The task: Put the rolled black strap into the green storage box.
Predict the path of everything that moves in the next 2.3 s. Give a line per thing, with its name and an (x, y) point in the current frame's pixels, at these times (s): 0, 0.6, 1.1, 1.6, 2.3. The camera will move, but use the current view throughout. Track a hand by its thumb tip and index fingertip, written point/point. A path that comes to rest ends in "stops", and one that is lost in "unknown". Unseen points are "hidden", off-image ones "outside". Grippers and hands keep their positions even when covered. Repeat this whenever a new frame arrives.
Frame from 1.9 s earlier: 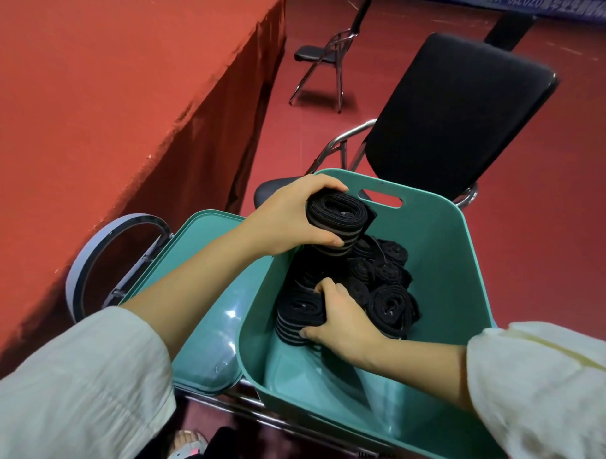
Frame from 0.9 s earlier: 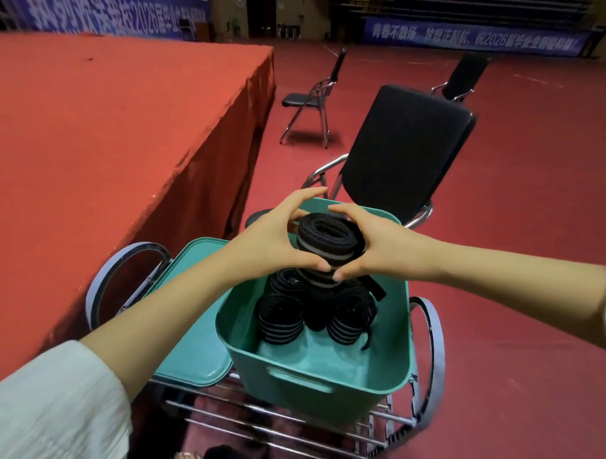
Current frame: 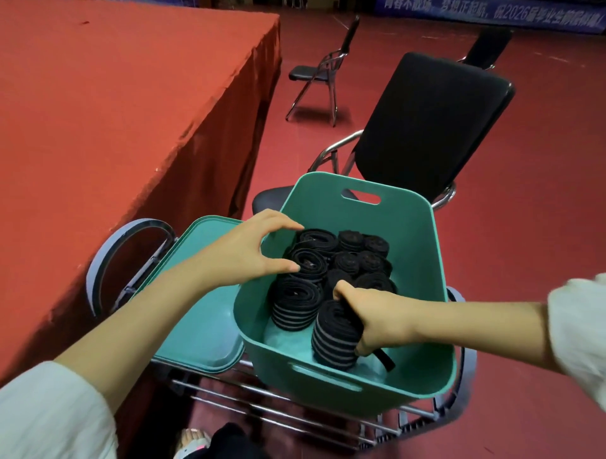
rolled black strap with grey stripes: (338, 333) (334, 331) (333, 321) (336, 323) hidden
left hand: (295, 267)/(304, 230) (298, 268)/(306, 221) (297, 265)/(301, 215) (295, 262)/(303, 218) outside
right hand: (355, 353)/(339, 304) (355, 342)/(307, 299) (342, 331)/(312, 286) (347, 338)/(314, 282) (5, 239)/outside

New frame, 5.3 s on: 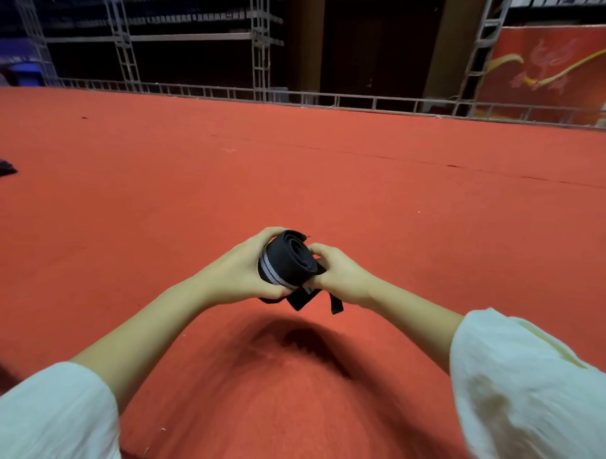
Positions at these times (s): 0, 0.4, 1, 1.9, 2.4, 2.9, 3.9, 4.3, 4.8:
rolled black strap with a pale band: (287, 264) (484, 337) hidden hidden hidden hidden hidden hidden hidden

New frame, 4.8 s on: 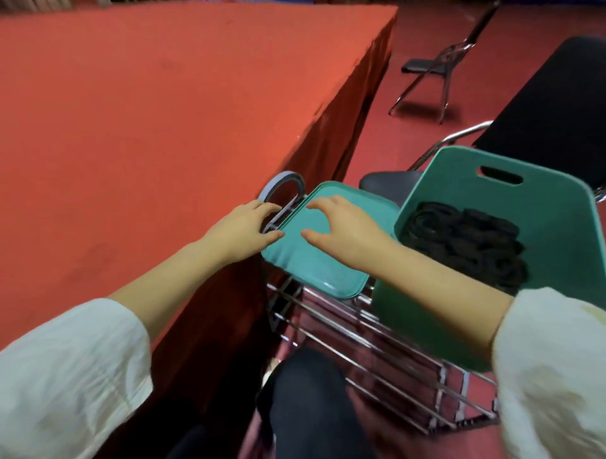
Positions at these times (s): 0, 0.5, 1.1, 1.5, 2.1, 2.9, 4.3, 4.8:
green storage box lid: (327, 241) (331, 236) (314, 217) (330, 197) (322, 244) (304, 159) (491, 219) (515, 221)
left hand: (284, 231)/(281, 205) (293, 248)/(272, 228) (281, 233)/(277, 202) (313, 244)/(332, 211) (312, 243)/(282, 216) (241, 121)/(234, 142) (421, 190)/(431, 196) (444, 244)/(445, 218)
right hand: (301, 229)/(306, 201) (316, 256)/(332, 237) (305, 235)/(321, 217) (333, 198)/(353, 192) (346, 262)/(371, 247) (367, 182)/(394, 139) (602, 257)/(574, 233) (560, 268)/(550, 243)

